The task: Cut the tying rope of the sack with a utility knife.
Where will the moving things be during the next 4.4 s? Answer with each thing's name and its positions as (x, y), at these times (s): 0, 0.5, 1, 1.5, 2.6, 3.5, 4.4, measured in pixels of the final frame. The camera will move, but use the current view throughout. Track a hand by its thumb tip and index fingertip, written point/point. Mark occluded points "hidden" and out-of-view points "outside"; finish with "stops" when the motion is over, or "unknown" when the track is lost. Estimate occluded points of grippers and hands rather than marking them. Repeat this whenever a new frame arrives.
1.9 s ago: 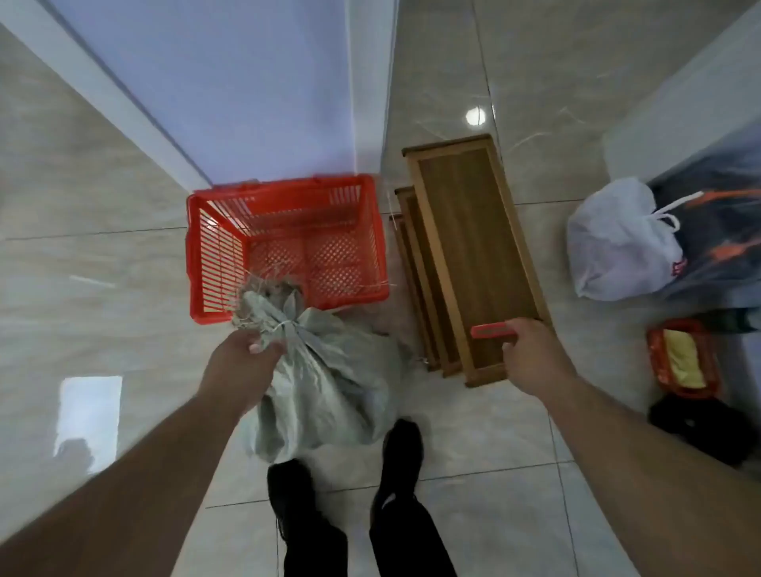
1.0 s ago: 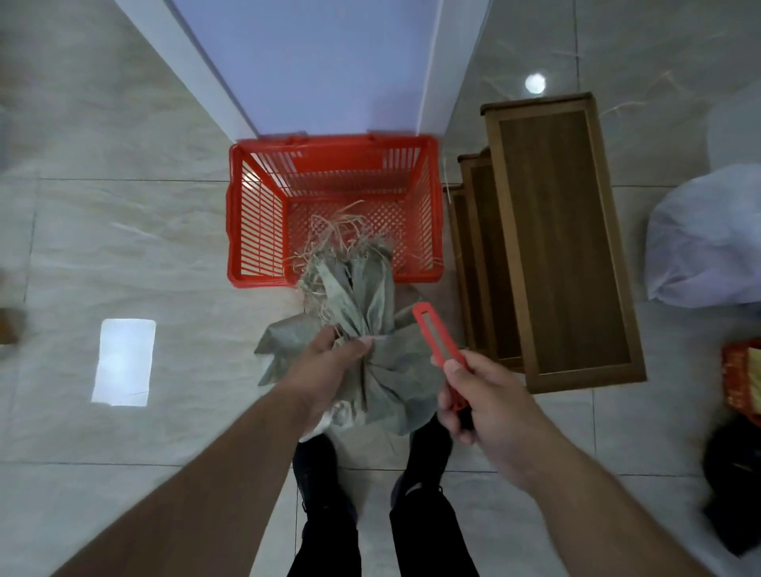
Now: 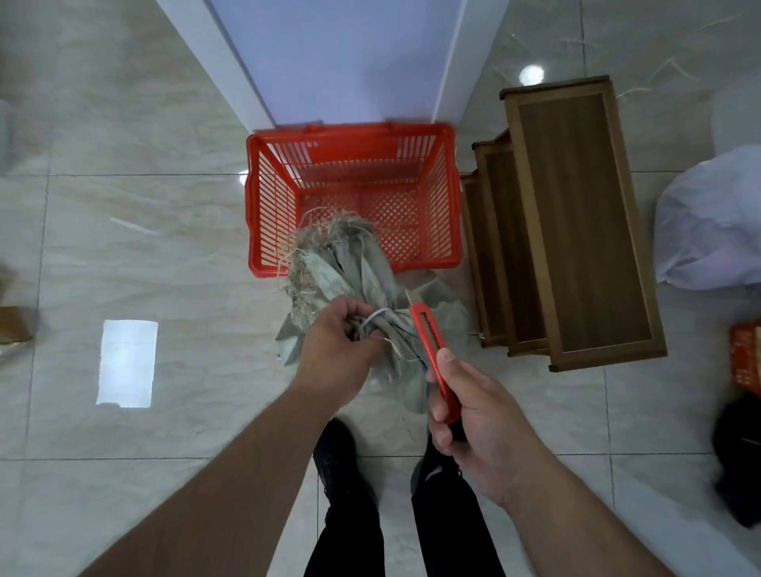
grey-green woven sack: (363, 303) (346, 306) (358, 307) (382, 331) (350, 320) (341, 308) (380, 287)
red utility knife: (436, 359) (410, 398) (416, 394) (415, 392) (446, 340) (486, 329) (533, 257)
white tying rope: (373, 315) (367, 330) (388, 337) (390, 354) (377, 358) (432, 340) hidden
left hand: (378, 338)/(375, 319) (365, 340)/(366, 343) (378, 350)/(390, 306) (390, 376)/(405, 380) (373, 367)/(381, 358) (359, 356)/(364, 340) (389, 347)/(366, 258)
right hand: (439, 351)/(423, 380) (416, 408)/(403, 405) (408, 407)/(397, 408) (408, 400)/(416, 431) (421, 353)/(423, 369) (459, 343)/(452, 343) (483, 258)/(479, 260)

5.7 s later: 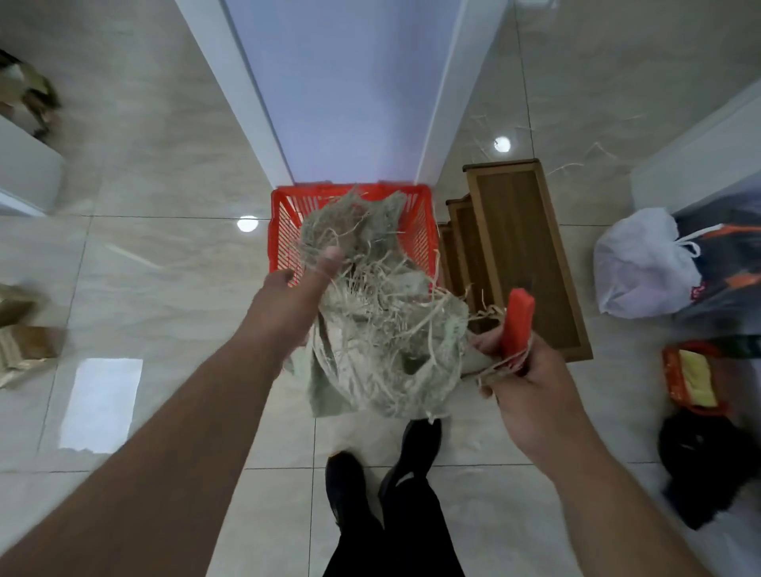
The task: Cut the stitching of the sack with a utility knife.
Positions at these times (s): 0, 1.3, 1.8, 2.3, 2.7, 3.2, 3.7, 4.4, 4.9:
grey-green woven sack: (378, 315) (408, 420) (396, 447) (405, 459) (436, 459) (439, 479) (455, 484) (440, 495) (443, 497)
red utility knife: (516, 333) (548, 429) (562, 412) (474, 360) (526, 379) (514, 368) (583, 388) (502, 379) (506, 382)
left hand: (338, 240)/(318, 271) (334, 380)/(353, 392) (337, 427)/(347, 432) (373, 441)/(337, 381) (376, 359)/(381, 361) (466, 440)/(448, 375) (436, 416)/(457, 393) (443, 436)/(468, 430) (457, 431)/(469, 406)
right hand: (475, 369)/(467, 344) (468, 465)/(495, 500) (490, 426)/(525, 394) (433, 372)/(437, 373) (473, 387)/(467, 387) (471, 383)/(463, 383) (535, 386)/(537, 388) (467, 384)/(470, 388) (456, 388)/(476, 399)

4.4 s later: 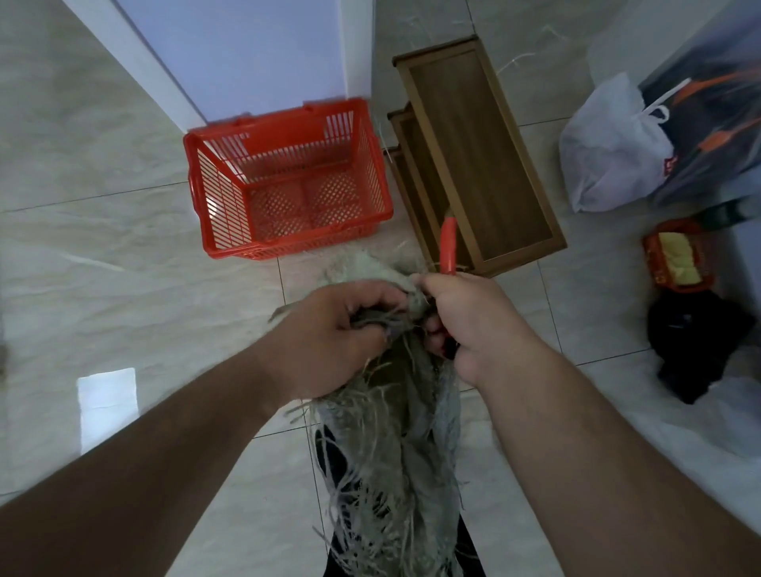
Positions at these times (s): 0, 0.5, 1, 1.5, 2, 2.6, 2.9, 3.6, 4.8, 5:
grey-green woven sack: (392, 404) (396, 405) (393, 396) (385, 394) (380, 391) (377, 409) (379, 410) (390, 405) (433, 399) (432, 395)
red utility knife: (448, 262) (452, 261) (449, 263) (434, 321) (426, 334) (421, 344) (422, 351) (464, 306) (478, 276) (502, 312)
left hand: (384, 337)/(412, 323) (401, 329)/(413, 299) (392, 308)/(383, 330) (394, 335)/(371, 349) (391, 332)/(377, 348) (359, 345)/(395, 292) (396, 348)/(405, 253) (393, 338)/(403, 266) (401, 347)/(434, 303) (406, 342)/(429, 279)
right hand: (410, 277)/(413, 281) (395, 282)/(421, 290) (405, 279)/(421, 291) (448, 327)/(444, 325) (443, 345)/(442, 345) (438, 356)/(438, 358) (437, 361)/(436, 371) (434, 327)/(437, 333) (465, 300)/(480, 306) (483, 323)/(500, 321)

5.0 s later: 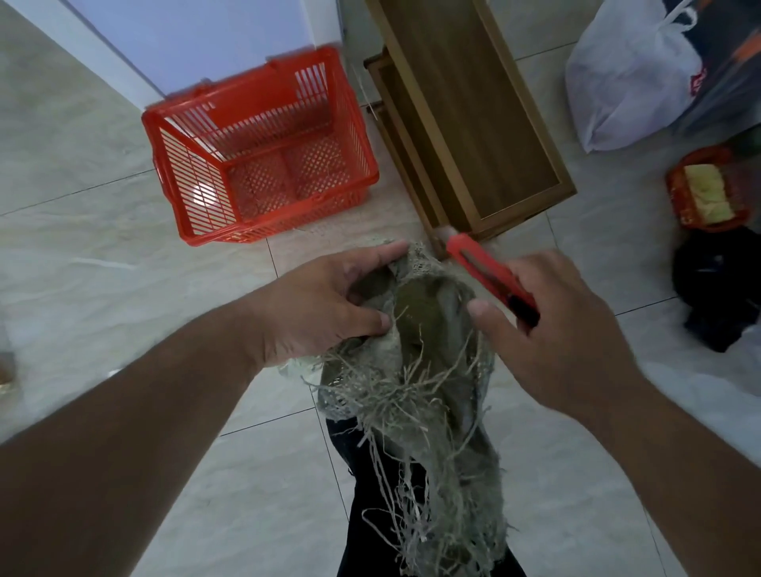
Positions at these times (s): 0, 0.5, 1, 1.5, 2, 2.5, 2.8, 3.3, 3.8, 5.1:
grey-green woven sack: (419, 381) (419, 394) (428, 393) (437, 391) (400, 331) (379, 322) (370, 283) (372, 294) (373, 307) (359, 280)
red utility knife: (492, 278) (441, 327) (454, 324) (535, 372) (597, 390) (478, 280) (469, 259) (467, 241) (482, 295) (494, 280)
left hand: (384, 323)/(406, 247) (386, 317)/(422, 239) (398, 332)/(424, 238) (380, 333)/(404, 232) (309, 236)/(346, 193) (216, 266)/(245, 249) (464, 329)/(428, 324) (379, 355)/(387, 338) (364, 298)/(364, 289) (386, 331)/(409, 265)
right hand: (470, 294)/(491, 289) (477, 361)/(484, 368) (475, 338)/(473, 351) (557, 380)/(552, 394) (550, 397)/(568, 417) (441, 311)/(432, 304) (436, 296)/(429, 295) (437, 267)/(447, 276) (434, 334)/(447, 309) (456, 304)/(478, 294)

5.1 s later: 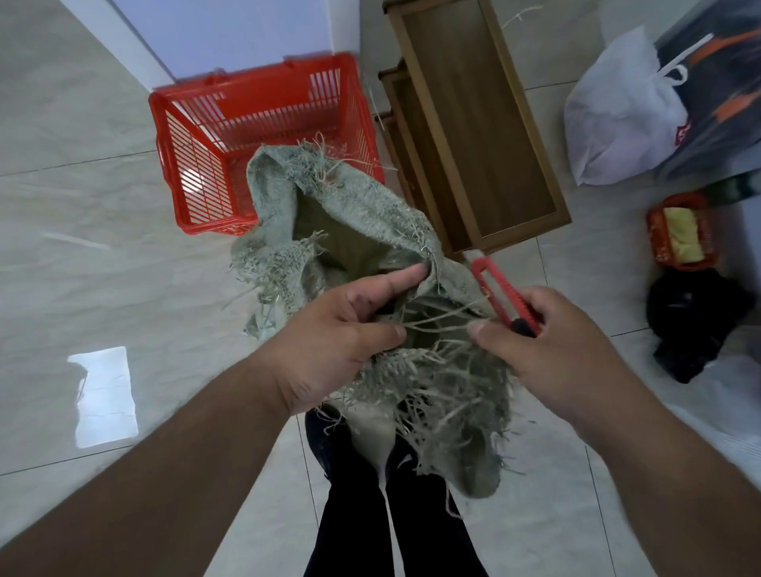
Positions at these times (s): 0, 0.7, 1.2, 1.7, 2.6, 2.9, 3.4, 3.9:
grey-green woven sack: (375, 285) (368, 278) (379, 281) (396, 284) (404, 272) (423, 300) (425, 303) (396, 265)
red utility knife: (505, 297) (449, 337) (454, 354) (609, 428) (472, 362) (564, 425) (530, 343) (554, 294)
left hand: (396, 337)/(425, 276) (403, 349)/(427, 286) (402, 360)/(428, 295) (424, 361)/(444, 273) (426, 352)/(472, 312) (433, 342)/(467, 266) (438, 348)/(462, 239) (546, 364)/(523, 322)
right hand: (468, 317)/(488, 309) (481, 391)/(481, 371) (495, 386)/(478, 372) (623, 471)/(570, 432) (475, 378)/(474, 379) (585, 425)/(556, 422) (470, 359)/(505, 365) (504, 294)/(501, 293)

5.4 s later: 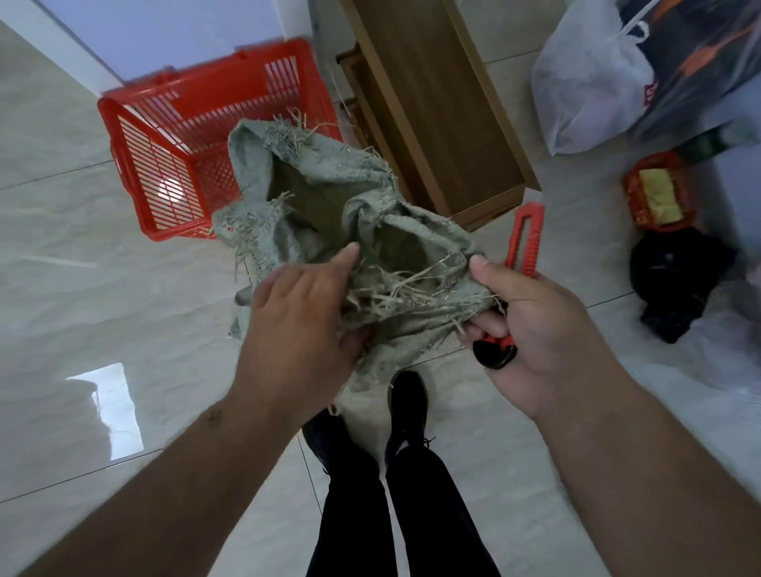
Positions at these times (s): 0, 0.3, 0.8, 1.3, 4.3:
grey-green woven sack: (357, 256) (350, 241) (360, 272) (356, 263) (370, 266)
red utility knife: (516, 268) (506, 259) (522, 245) (489, 281) (452, 362)
left hand: (369, 335)/(358, 250) (449, 331)/(423, 225) (414, 328)/(419, 256) (414, 330)/(444, 274) (401, 367)/(428, 280)
right hand: (465, 261)/(488, 274) (460, 268)/(488, 285) (468, 250)/(496, 267) (430, 306)/(460, 296) (472, 368)/(475, 388)

